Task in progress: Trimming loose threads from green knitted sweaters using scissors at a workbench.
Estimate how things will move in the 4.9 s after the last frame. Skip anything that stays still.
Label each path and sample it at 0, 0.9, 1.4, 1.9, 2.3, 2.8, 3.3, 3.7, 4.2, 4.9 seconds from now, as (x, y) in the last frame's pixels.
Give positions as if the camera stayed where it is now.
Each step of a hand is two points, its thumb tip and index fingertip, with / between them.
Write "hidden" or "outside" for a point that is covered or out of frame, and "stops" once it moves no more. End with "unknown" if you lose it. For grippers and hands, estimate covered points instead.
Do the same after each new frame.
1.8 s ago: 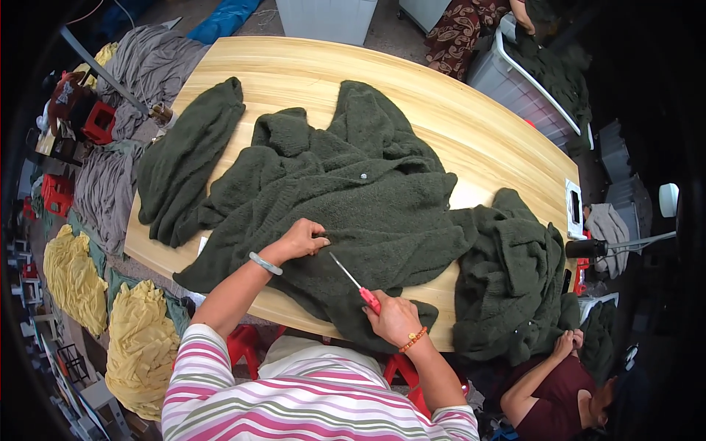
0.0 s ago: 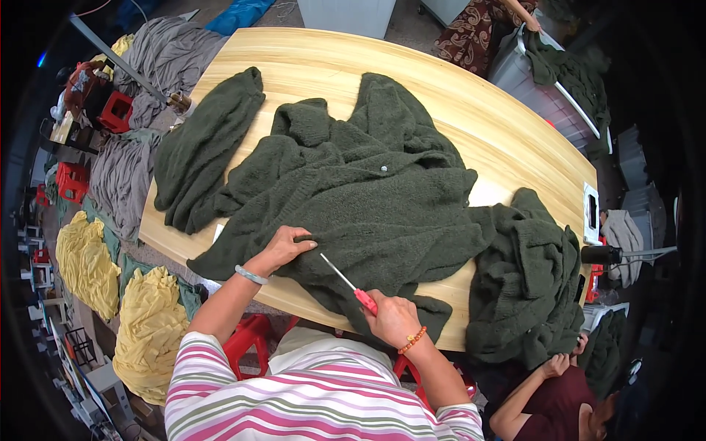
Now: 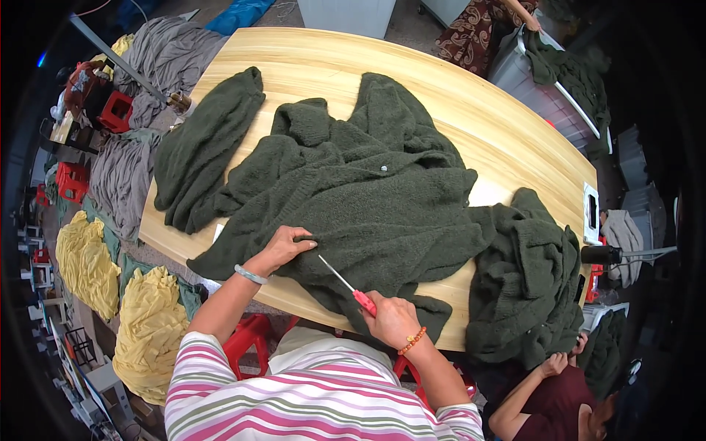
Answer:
red-handled scissors: (355, 291) (344, 312) (400, 314) (451, 313) (484, 310) (454, 285) (409, 269) (371, 232) (520, 263) (441, 286)
green knitted sweater: (381, 232) (380, 234) (414, 265) (509, 247) (533, 286) stops
green knitted sweater: (281, 168) (281, 168) (281, 168) (281, 168) (330, 208) (284, 214) (294, 220) (328, 221) (391, 231) (377, 238)
left hand: (314, 244)/(311, 243) (309, 254)/(314, 255) (433, 437)/(444, 439) (405, 263)/(418, 235) (362, 188)/(366, 171) (191, 210)/(191, 205) (274, 194)/(276, 168) (306, 262)/(304, 247) (304, 189)/(302, 191) (416, 230)/(407, 208)
right hand: (365, 309)/(370, 299) (359, 328)/(364, 319) (381, 309)/(385, 295) (533, 354)/(545, 347) (474, 328)/(492, 308) (448, 305)/(460, 283) (410, 292)/(416, 267) (361, 267)/(374, 231) (491, 279)/(501, 262) (435, 302)/(444, 292)

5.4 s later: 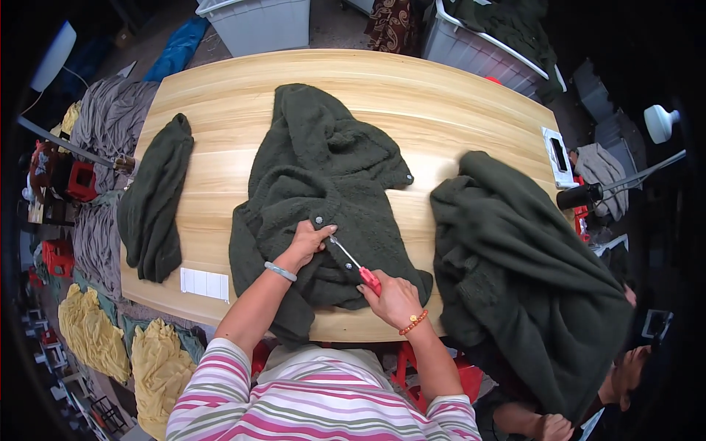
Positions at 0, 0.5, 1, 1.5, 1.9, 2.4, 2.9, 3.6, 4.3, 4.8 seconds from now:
red-handled scissors: (362, 270) (374, 284) (381, 282) (389, 314) (396, 309) (403, 322) (410, 319) (309, 318) (280, 312) (246, 296)
green knitted sweater: (320, 240) (318, 241) (316, 240) (322, 242) (321, 245) (321, 246) (316, 249) (312, 258) (279, 255) (279, 266)
left hand: (335, 228)/(332, 232) (329, 231)/(328, 234) (330, 234)/(335, 242) (341, 255)/(345, 261) (355, 262)/(355, 267) (361, 267)/(359, 272) (370, 278)/(368, 277) (219, 272)/(222, 266) (236, 253)/(241, 246) (208, 263)/(214, 255)
right hand: (364, 289)/(373, 280) (374, 301)/(383, 293) (378, 301)/(386, 294) (389, 329)/(397, 321) (393, 327)/(401, 318) (402, 340)/(410, 333) (406, 338)/(411, 328) (313, 335)/(312, 316) (280, 328)/(280, 309) (244, 328)/(241, 307)

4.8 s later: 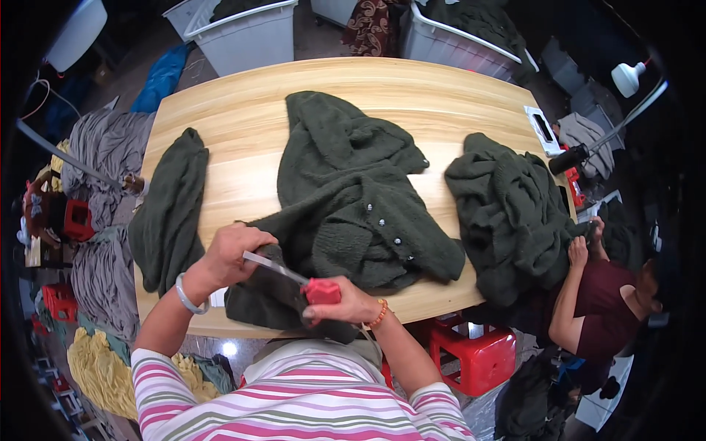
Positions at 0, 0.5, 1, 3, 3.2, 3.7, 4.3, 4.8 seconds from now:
red-handled scissors: (306, 283) (399, 272) (378, 272) (386, 306) (399, 307) (384, 303) (383, 298) (361, 275)
left hand: (262, 253)/(272, 242) (333, 211)/(338, 195) (358, 259)/(353, 225) (335, 248)/(343, 221) (362, 274)/(362, 245) unknown
right hand: (308, 317)/(299, 298) (392, 288)/(397, 279) (378, 289)/(389, 288) (387, 321)/(398, 319) (395, 323)/(405, 319) (385, 321)/(397, 320) (382, 314)/(394, 314) (365, 291)/(377, 290)

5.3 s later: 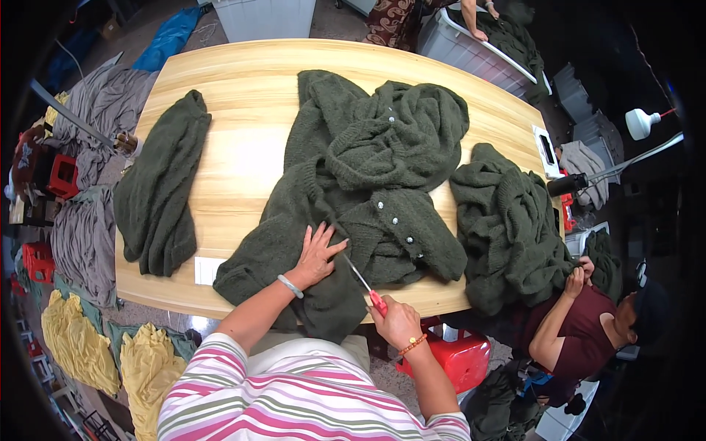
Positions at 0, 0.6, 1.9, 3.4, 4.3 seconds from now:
red-handled scissors: (371, 292) (369, 287) (373, 306) (414, 278) (431, 289)
green knitted sweater: (336, 243) (346, 247) (339, 244) (190, 202) (204, 207)
left hand: (329, 258)/(344, 240) (329, 216)/(326, 218) (340, 251)/(338, 255) (96, 72)/(87, 72) (377, 228)/(377, 214)
right hand: (370, 310)/(382, 308) (368, 304)/(381, 302) (374, 322)/(385, 321) (401, 290)/(403, 288) (423, 301)/(427, 297)

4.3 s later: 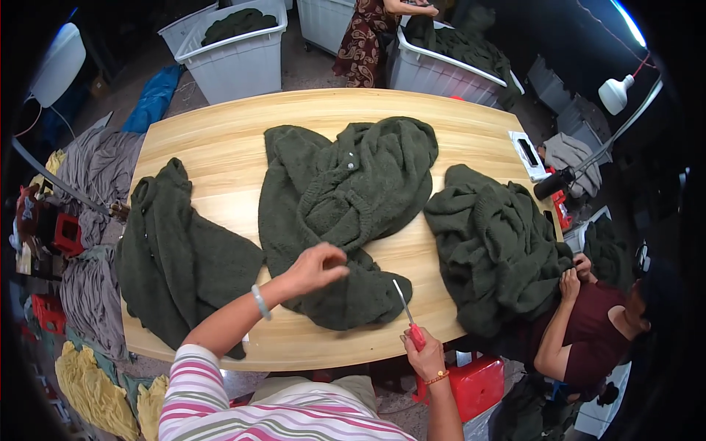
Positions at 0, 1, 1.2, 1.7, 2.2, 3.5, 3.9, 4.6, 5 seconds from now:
red-handled scissors: (413, 325) (366, 294) (386, 292) (380, 346) (370, 348) (389, 328) (395, 324) (394, 314) (378, 345)
green knitted sweater: (366, 185) (349, 245) (347, 247) (346, 248) (346, 247) (351, 246) (348, 243) (351, 242) (348, 237)
left hand: (346, 276)/(345, 262) (319, 296)/(310, 287) (321, 310)/(314, 306) (333, 299)/(333, 295) (325, 301)/(327, 294) (348, 287)/(349, 287) (363, 257)/(362, 253) (358, 277)/(360, 276) (359, 273)/(361, 272)
right hand: (405, 338)/(410, 333) (369, 314)/(376, 307) (383, 309)/(392, 307) (379, 360)/(387, 350) (369, 363)/(376, 353) (387, 347)/(394, 341) (394, 340)/(400, 332) (391, 334)/(398, 330) (388, 359)/(392, 352)

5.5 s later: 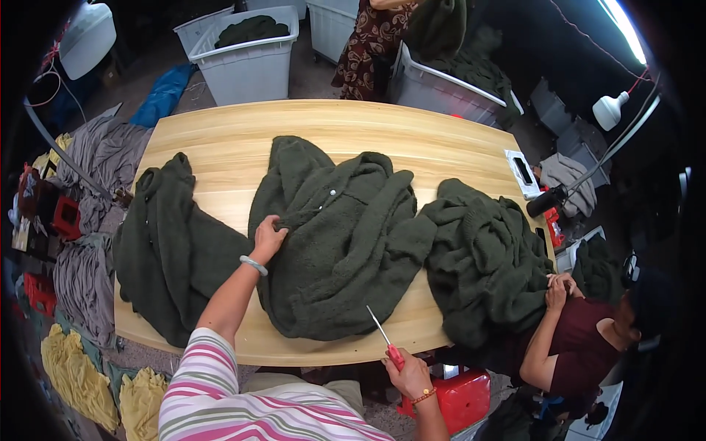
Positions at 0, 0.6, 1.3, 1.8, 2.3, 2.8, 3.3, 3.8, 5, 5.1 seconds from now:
red-handled scissors: (389, 345) (388, 349) (378, 361) (396, 344) (403, 345) (382, 357) (382, 349) (373, 357) (536, 278) (545, 271)
green knitted sweater: (344, 245) (334, 282) (338, 289) (337, 289) (352, 290) (350, 288) (345, 292) (341, 293) (527, 274) (513, 274)
left hand: (286, 230)/(279, 219) (353, 320)/(354, 309) (363, 308)/(360, 301) (370, 290)/(368, 287) (346, 316)/(345, 308) (327, 322)/(327, 315) (322, 314)/(320, 303) (309, 330)/(312, 313) (461, 323)/(471, 304) (417, 282)/(419, 259)
right hand: (386, 361)/(394, 355) (381, 364)/(390, 359) (372, 374)/(382, 373) (395, 357)/(403, 357) (405, 358)/(412, 356) (385, 370)/(393, 365) (388, 363)/(394, 358) (378, 369)/(384, 362) (495, 281)/(499, 270) (523, 276)/(529, 267)

